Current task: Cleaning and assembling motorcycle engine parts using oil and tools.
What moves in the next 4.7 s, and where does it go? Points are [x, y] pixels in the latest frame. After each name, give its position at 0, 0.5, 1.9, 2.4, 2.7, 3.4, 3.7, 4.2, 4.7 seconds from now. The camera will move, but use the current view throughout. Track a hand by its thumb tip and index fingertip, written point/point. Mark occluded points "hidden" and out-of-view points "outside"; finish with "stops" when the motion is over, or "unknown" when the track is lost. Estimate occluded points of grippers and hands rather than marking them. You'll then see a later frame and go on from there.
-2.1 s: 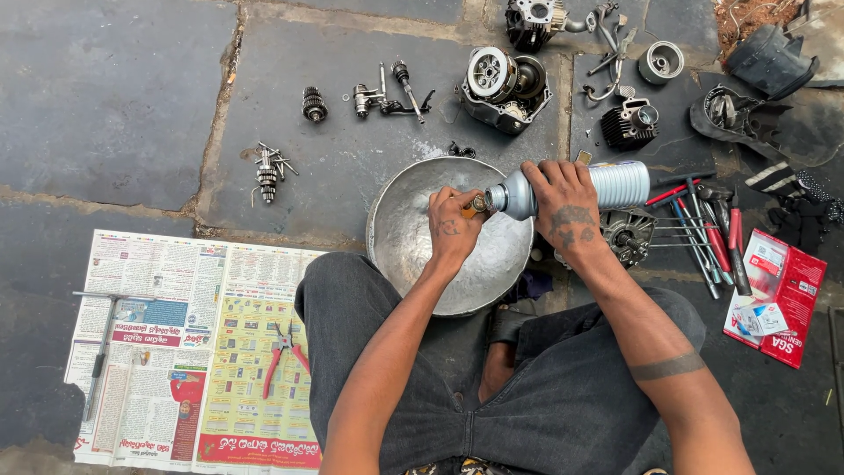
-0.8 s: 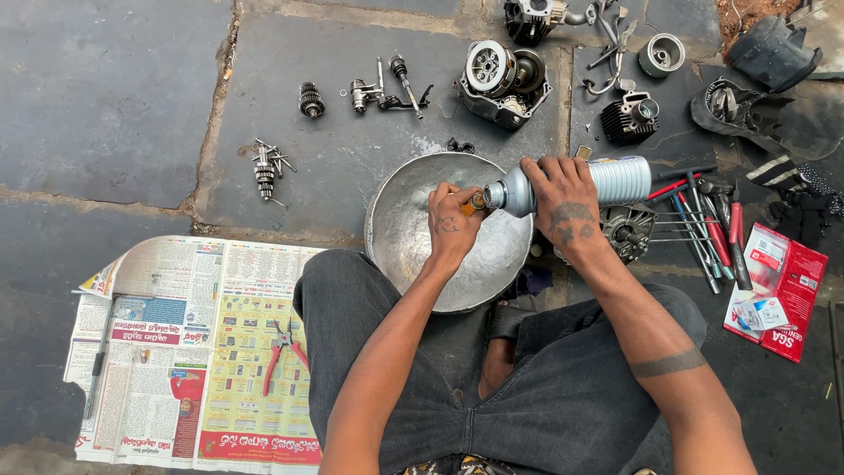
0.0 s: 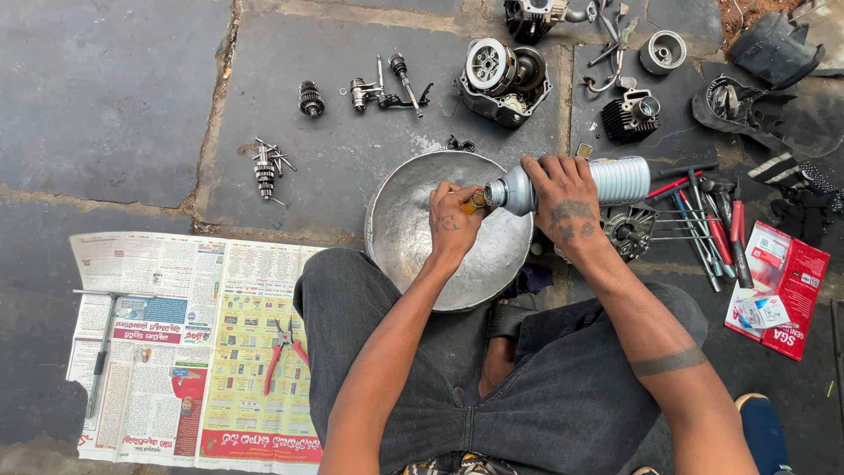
gray plastic oil bottle: [570, 185] [555, 192] [596, 294] stops
small clear bottle: [470, 205] [481, 210] [489, 221] [502, 233] [505, 247] [497, 246] [487, 248] stops
left hand: [488, 212]/[483, 193] [507, 209]/[494, 193] [513, 224]/[502, 207] [521, 237]/[515, 217] [507, 246]/[510, 213] [486, 226]/[490, 209] [487, 231]/[497, 202] [502, 231]/[500, 210] [496, 234]/[507, 212]
right hand: [541, 202]/[525, 160] [530, 210]/[559, 162] [583, 289]/[621, 296] [483, 252]/[512, 227] [491, 251]/[509, 234] [489, 251]/[504, 238] [481, 254]/[495, 239] [480, 250]/[496, 231] [480, 256]/[489, 234]

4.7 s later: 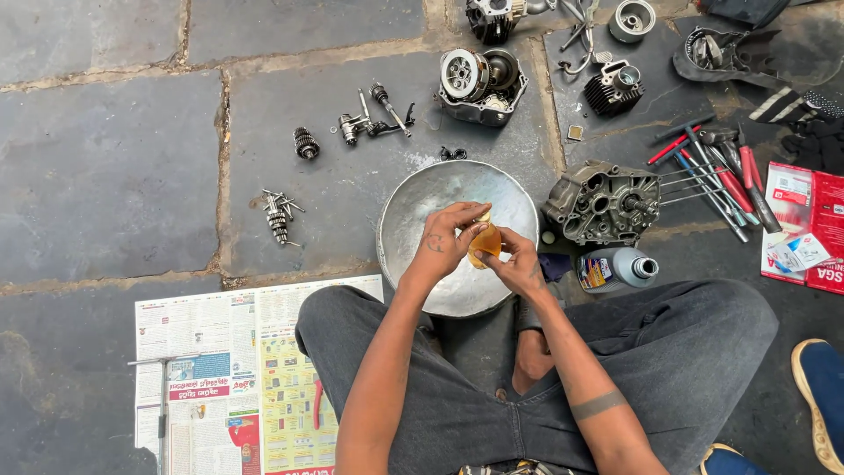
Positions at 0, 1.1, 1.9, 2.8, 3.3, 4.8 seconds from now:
left hand: [483, 228]/[489, 204] [488, 219]/[492, 202] [501, 223]/[476, 194] [501, 224]/[486, 216] [505, 234]/[490, 215] [493, 231]/[480, 216]

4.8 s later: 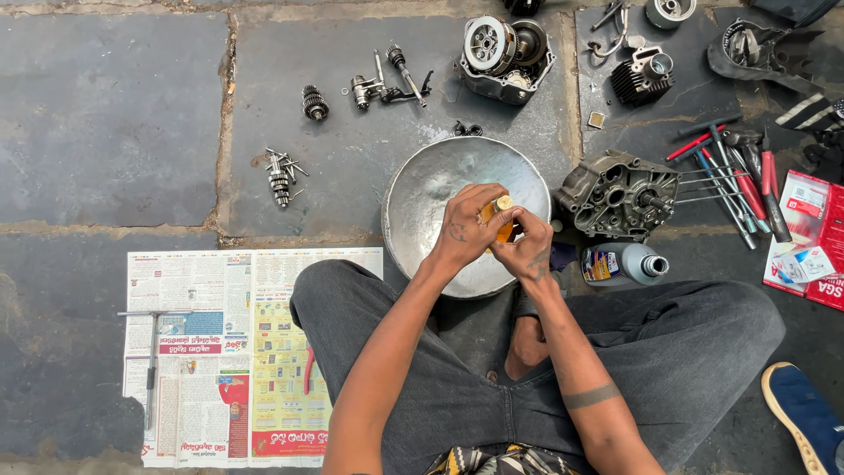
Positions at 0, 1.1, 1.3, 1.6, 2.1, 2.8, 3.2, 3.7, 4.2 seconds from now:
gray plastic oil bottle: [621, 264] [621, 264] [621, 264] [621, 264] [621, 264] [621, 264] [625, 249] [635, 259] [674, 146]
small clear bottle: [497, 219] [343, 189] stops
small gold bottle cap: [504, 202] hidden hidden hidden hidden [327, 181] stops
black bottle cap: [557, 227] [557, 227] [557, 227] [557, 227] [557, 225] [515, 215] [453, 192] [444, 185] [433, 174]
left hand: [517, 212]/[505, 196] [345, 181]/[333, 172] [335, 192]/[325, 185] [336, 195]/[325, 186] [352, 197]/[326, 174] [520, 193]/[523, 190] [467, 179]/[474, 179] [454, 173]/[466, 176] [441, 161]/[451, 161]
right hand: [493, 222]/[505, 213] [471, 225]/[479, 211] [490, 216]/[499, 206] [571, 209]/[574, 210] [543, 253]/[546, 232] [518, 222]/[518, 216] [623, 232]/[683, 237] [616, 243]/[657, 264] [641, 158]/[734, 116]

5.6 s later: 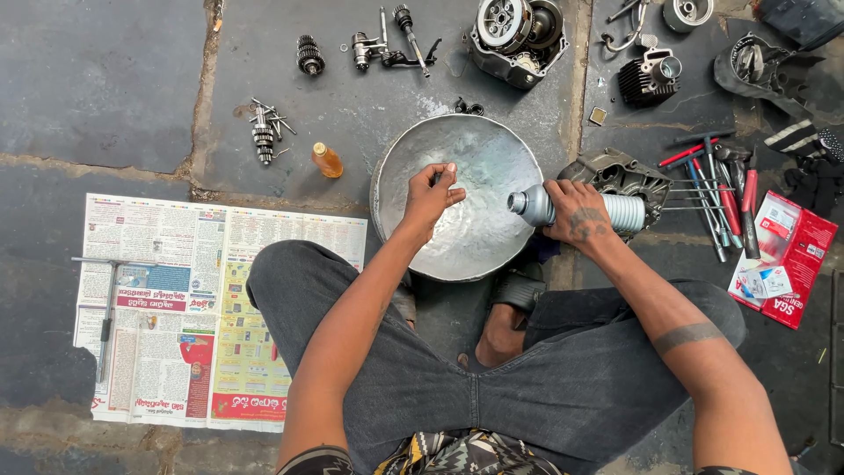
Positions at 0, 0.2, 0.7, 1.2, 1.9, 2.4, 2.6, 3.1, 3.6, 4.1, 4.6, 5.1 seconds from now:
gray plastic oil bottle: [580, 208] [581, 209] [580, 209] [580, 209] [582, 212] [578, 211] [549, 190] [518, 201] [518, 216] stops
black bottle cap: [437, 177] [437, 178] [437, 178] [439, 179] [438, 176] [437, 167] [448, 159] [506, 177] [505, 210] stops
left hand: [452, 164]/[457, 174] [453, 166]/[457, 175] [453, 166]/[457, 173] [455, 167]/[457, 173] [450, 160]/[461, 168] [448, 164]/[443, 153] [468, 152]/[447, 148] [525, 191]/[512, 155] [491, 216]/[529, 203] [518, 219]/[501, 191] [500, 232]/[515, 197] [518, 222]/[510, 194]
right hand: [546, 231]/[547, 187] [548, 232]/[549, 188] [547, 231]/[549, 188] [546, 231]/[549, 187] [551, 234]/[549, 187] [548, 230]/[551, 181] [538, 218]/[556, 168] [493, 223]/[516, 173] [507, 248]/[512, 201] stops

